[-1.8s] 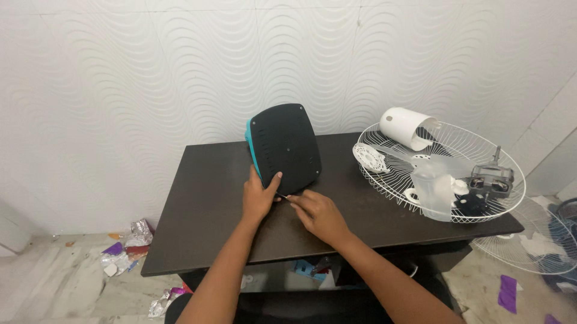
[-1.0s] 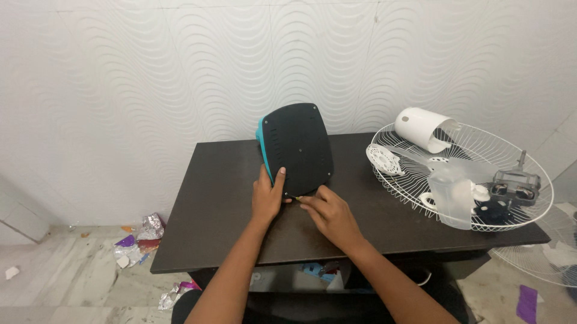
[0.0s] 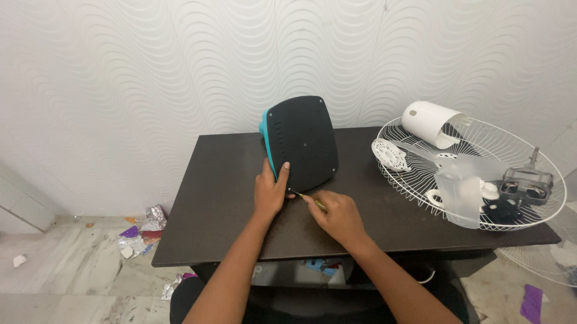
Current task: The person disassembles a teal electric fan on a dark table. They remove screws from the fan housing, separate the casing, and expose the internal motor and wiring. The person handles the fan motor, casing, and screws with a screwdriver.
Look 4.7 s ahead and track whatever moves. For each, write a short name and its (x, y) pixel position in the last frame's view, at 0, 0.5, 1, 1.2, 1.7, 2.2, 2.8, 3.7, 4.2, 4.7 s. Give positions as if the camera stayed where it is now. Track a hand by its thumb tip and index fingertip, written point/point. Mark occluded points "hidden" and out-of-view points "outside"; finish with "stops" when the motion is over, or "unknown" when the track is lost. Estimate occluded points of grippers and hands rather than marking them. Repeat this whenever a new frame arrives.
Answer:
yellow-handled screwdriver: (309, 199) (308, 200) (309, 200) (308, 201) (307, 199) (309, 199) (311, 201) (310, 200) (306, 195) (300, 188)
small silver screw: (321, 102) (321, 101) (321, 102) (321, 102) (320, 101) (321, 100) (310, 100) stops
right hand: (306, 201)/(312, 199) (303, 204)/(310, 197) (306, 202)/(310, 194) (307, 207)/(306, 199) (304, 207)/(307, 194) (305, 200)/(308, 193) (309, 205)/(309, 197) (309, 206)/(306, 197) (312, 195)/(313, 193) (291, 195)/(296, 190)

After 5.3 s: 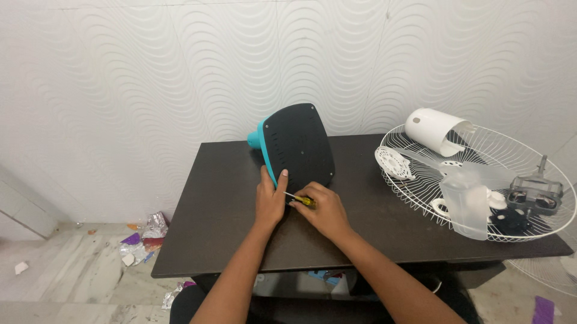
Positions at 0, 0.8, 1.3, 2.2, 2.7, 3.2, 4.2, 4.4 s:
yellow-handled screwdriver: (301, 199) (310, 194) (355, 156) (349, 157) (349, 156) (327, 188) (338, 191) (332, 191)
small silver screw: (331, 174) (332, 174) (332, 174) (334, 175) (335, 176) (314, 182) stops
small silver screw: (312, 107) (312, 107) (314, 107) (314, 108) (314, 109) (300, 112) (307, 111) (319, 114)
left hand: (285, 170)/(279, 173) (286, 171)/(280, 173) (286, 171)/(281, 172) (287, 173)/(281, 174) (286, 174)/(282, 176) (278, 172)/(255, 171) (289, 177)/(274, 170) (292, 178)/(277, 168)
right hand: (293, 203)/(296, 196) (306, 197)/(304, 186) (357, 161)/(359, 156) (358, 163)/(358, 159) (361, 160)/(352, 153) (329, 190)/(327, 185) (331, 189)/(333, 187) (328, 194)/(330, 188)

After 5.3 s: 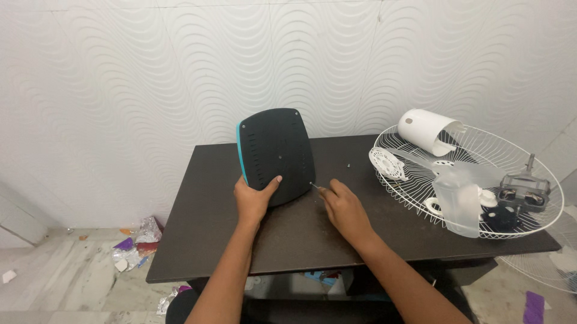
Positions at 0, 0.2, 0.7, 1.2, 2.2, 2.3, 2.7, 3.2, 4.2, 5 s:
yellow-handled screwdriver: (323, 190) (322, 190) (325, 192) (325, 193) (327, 192) (327, 191) (326, 193) (326, 194) (314, 182) (313, 185)
right hand: (320, 198)/(322, 191) (320, 193)/(326, 191) (321, 195)/(325, 190) (322, 195)/(323, 189) (322, 194)/(324, 187) (324, 197)/(324, 188) (325, 196)/(324, 189) (324, 199)/(325, 190) (312, 186)/(315, 183) (315, 191)/(314, 184)

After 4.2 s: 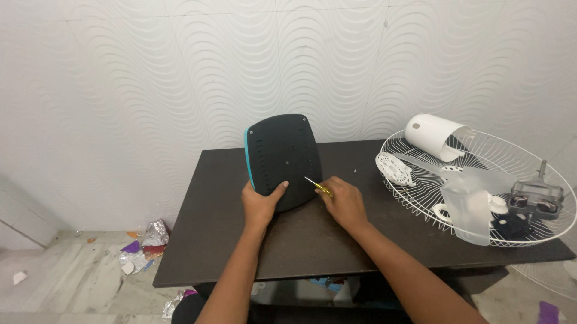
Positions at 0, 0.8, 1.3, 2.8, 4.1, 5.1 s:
yellow-handled screwdriver: (320, 187) (319, 190) (320, 190) (358, 162) (356, 142) (329, 179)
small silver screw: (317, 191) hidden hidden hidden (356, 177) (356, 177)
small silver screw: (304, 119) (305, 120) (305, 120) (306, 120) (306, 120) (315, 183)
left hand: (286, 183)/(274, 177) (287, 185)/(273, 179) (287, 184)/(273, 178) (287, 185)/(273, 180) (285, 183)/(264, 171) (267, 182)/(240, 178)
right hand: (318, 192)/(321, 189) (321, 196)/(320, 189) (319, 195)/(318, 188) (352, 167)/(358, 164) (353, 150)/(353, 149) (320, 181)/(318, 171)

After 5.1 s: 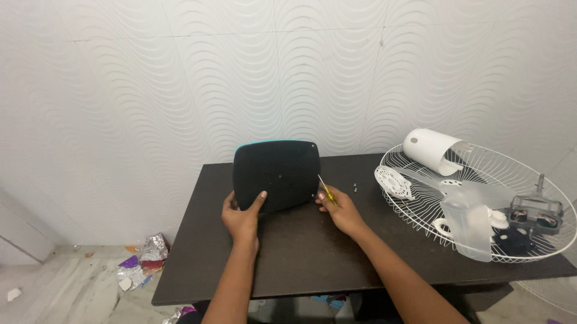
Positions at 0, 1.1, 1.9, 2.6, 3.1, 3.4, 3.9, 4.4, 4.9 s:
yellow-handled screwdriver: (328, 192) (316, 210) (317, 213) (311, 212) stops
small silver screw: (314, 195) (296, 202) stops
left hand: (266, 194)/(239, 191) (269, 180)/(247, 182) (277, 182)/(257, 178) stops
right hand: (319, 193)/(317, 183) (312, 209)/(312, 206) (310, 213)/(312, 210) (316, 220)/(307, 208) (308, 218)/(311, 212) (312, 219)/(309, 208) (310, 220)/(308, 210) (308, 217)/(312, 211) (307, 219)/(314, 217)

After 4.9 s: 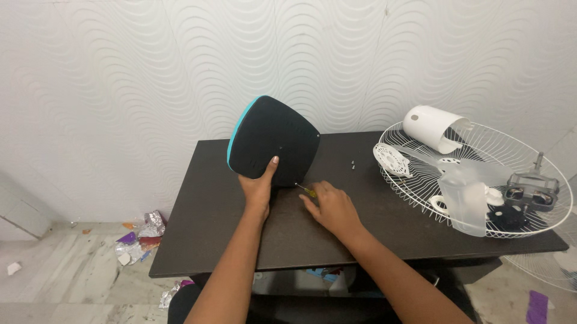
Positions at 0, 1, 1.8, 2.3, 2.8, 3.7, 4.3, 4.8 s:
small silver screw: (296, 184) (296, 184) (297, 184) (296, 184) (296, 185) (296, 185) (296, 185) (306, 193)
left hand: (277, 159)/(253, 157) (277, 159)/(257, 155) (276, 159)/(254, 155) (277, 159)/(254, 156) (277, 159)/(255, 156) (277, 159)/(252, 158) (277, 160)/(255, 157) (289, 165)/(278, 158)

